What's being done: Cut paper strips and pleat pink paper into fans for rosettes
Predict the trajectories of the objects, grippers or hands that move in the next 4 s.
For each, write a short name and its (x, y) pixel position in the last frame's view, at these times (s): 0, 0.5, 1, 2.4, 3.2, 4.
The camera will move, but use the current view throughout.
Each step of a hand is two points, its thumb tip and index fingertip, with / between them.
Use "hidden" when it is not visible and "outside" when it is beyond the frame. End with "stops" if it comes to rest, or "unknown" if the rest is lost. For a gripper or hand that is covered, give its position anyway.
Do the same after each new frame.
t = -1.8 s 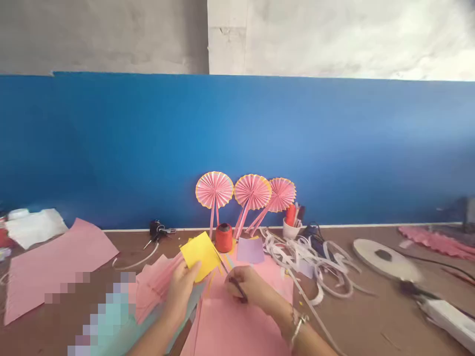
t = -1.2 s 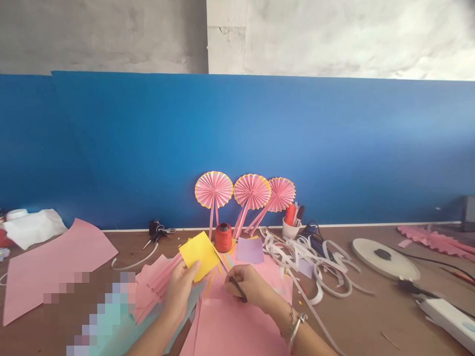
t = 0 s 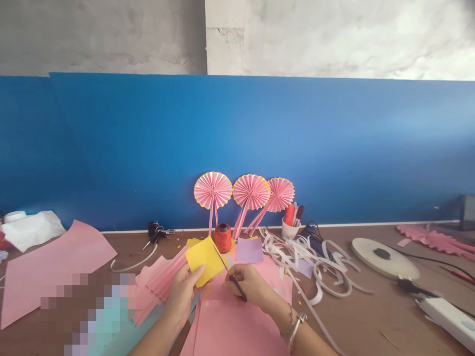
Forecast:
yellow paper piece: (205, 260) (208, 263) (211, 266) (195, 255) (198, 257) (198, 258)

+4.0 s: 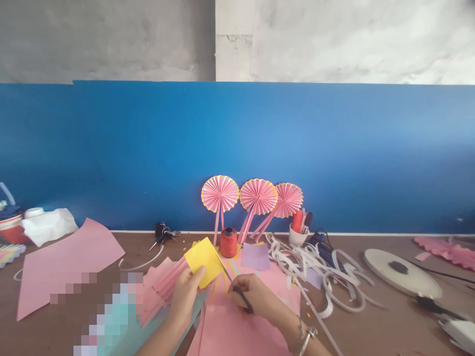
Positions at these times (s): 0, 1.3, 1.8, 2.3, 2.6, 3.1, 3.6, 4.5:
yellow paper piece: (203, 261) (210, 265) (210, 264) (212, 267) (214, 269) (216, 271) (217, 274) (199, 260)
left hand: (211, 266)/(208, 266) (214, 268)/(215, 271) (214, 269)/(215, 270) (216, 272)/(217, 275) (218, 274)/(220, 276) (221, 276)/(220, 276) (221, 277)/(221, 276) (205, 263)/(204, 261)
right hand: (232, 298)/(232, 300) (232, 298)/(230, 293) (234, 298)/(231, 294) (231, 295)/(231, 293) stops

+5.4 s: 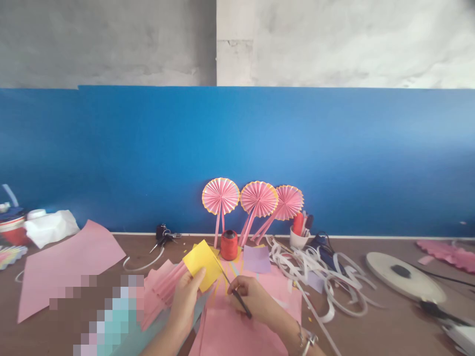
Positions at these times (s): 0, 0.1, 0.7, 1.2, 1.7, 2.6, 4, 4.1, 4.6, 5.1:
yellow paper piece: (203, 264) (203, 264) (202, 265) (202, 264) (202, 264) (202, 265) (209, 269) (209, 269) (209, 269) (212, 272)
left hand: (210, 268)/(209, 265) (210, 268)/(209, 266) (209, 267)/(209, 266) (209, 267)/(208, 265) (210, 267)/(208, 265) (210, 267)/(208, 264) (216, 272)/(217, 276) (216, 273)/(217, 277) (216, 272)/(217, 275) (218, 276)/(220, 281)

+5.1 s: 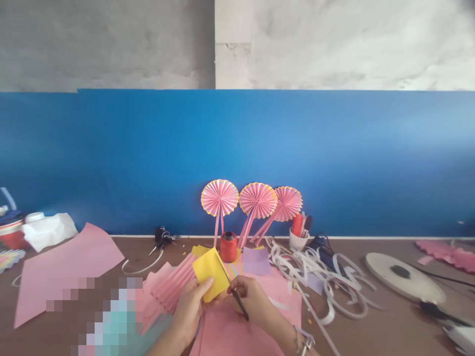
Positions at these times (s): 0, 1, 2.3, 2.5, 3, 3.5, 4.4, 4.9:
yellow paper piece: (211, 274) (215, 279) (211, 278) (198, 272) (179, 267) stops
black-handled scissors: (232, 288) (233, 289) (236, 286) (238, 285) (237, 292) (254, 284) (264, 277) (269, 284)
thin yellow paper strip: hidden hidden hidden hidden hidden (201, 273) (227, 291) (228, 302)
left hand: (217, 278)/(219, 283) (219, 283)/(215, 289) (214, 284)/(212, 280) (199, 280)/(195, 258) (206, 279)/(206, 264) (211, 271)/(203, 286) (227, 291)/(227, 295) (215, 301)/(221, 292)
right hand: (230, 302)/(230, 296) (223, 301)/(229, 294) (230, 297)/(235, 290) (234, 295)/(239, 291) (232, 304)/(229, 288) (252, 293)/(256, 287) (236, 290)/(240, 304) (245, 304)/(239, 314)

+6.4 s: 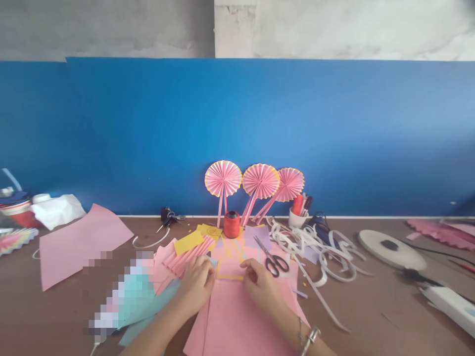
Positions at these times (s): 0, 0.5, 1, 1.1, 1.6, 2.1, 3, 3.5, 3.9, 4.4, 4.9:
thin yellow paper strip: (229, 278) (229, 279) (229, 280) (229, 280) (230, 281) (230, 281) (229, 281) (229, 280) (228, 279) (221, 287) (221, 285)
left hand: (213, 271)/(213, 282) (211, 272)/(211, 281) (211, 272)/(212, 282) (211, 272)/(212, 281) (210, 272)/(211, 281) (210, 273)/(212, 281) (208, 276)/(211, 282) (212, 269)/(215, 273) (217, 282)/(219, 265) (235, 310)/(246, 307) (234, 317)/(245, 306)
right hand: (248, 280)/(241, 269) (250, 284)/(240, 271) (251, 286)/(241, 271) (251, 285)/(240, 272) (252, 286)/(240, 272) (254, 288)/(241, 271) (253, 291)/(240, 270) (250, 285)/(244, 271) (254, 274)/(248, 264) (262, 262)/(257, 259) (253, 254)/(245, 257)

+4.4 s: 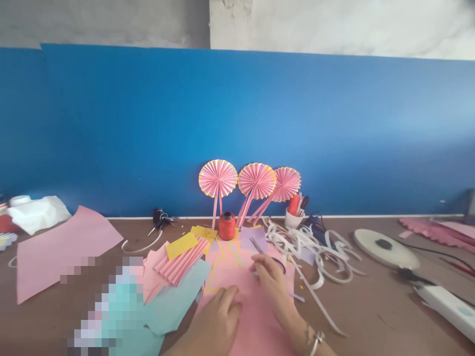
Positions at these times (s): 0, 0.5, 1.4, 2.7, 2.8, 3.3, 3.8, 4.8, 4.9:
thin yellow paper strip: hidden hidden (260, 277) (249, 286) stops
left hand: (230, 317)/(242, 312) (229, 324)/(241, 311) (231, 323)/(236, 318) (215, 324)/(235, 319) (215, 323)/(236, 318) (213, 326)/(235, 319) (215, 324)/(235, 320) (216, 327)/(238, 314) (217, 327)/(239, 314)
right hand: (258, 265)/(253, 261) (249, 257)/(240, 259) (260, 273)/(254, 271) (259, 285)/(250, 277) (259, 285)/(249, 278) (260, 286)/(250, 277) (259, 286)/(249, 279) (270, 286)/(257, 278) (274, 286)/(261, 279)

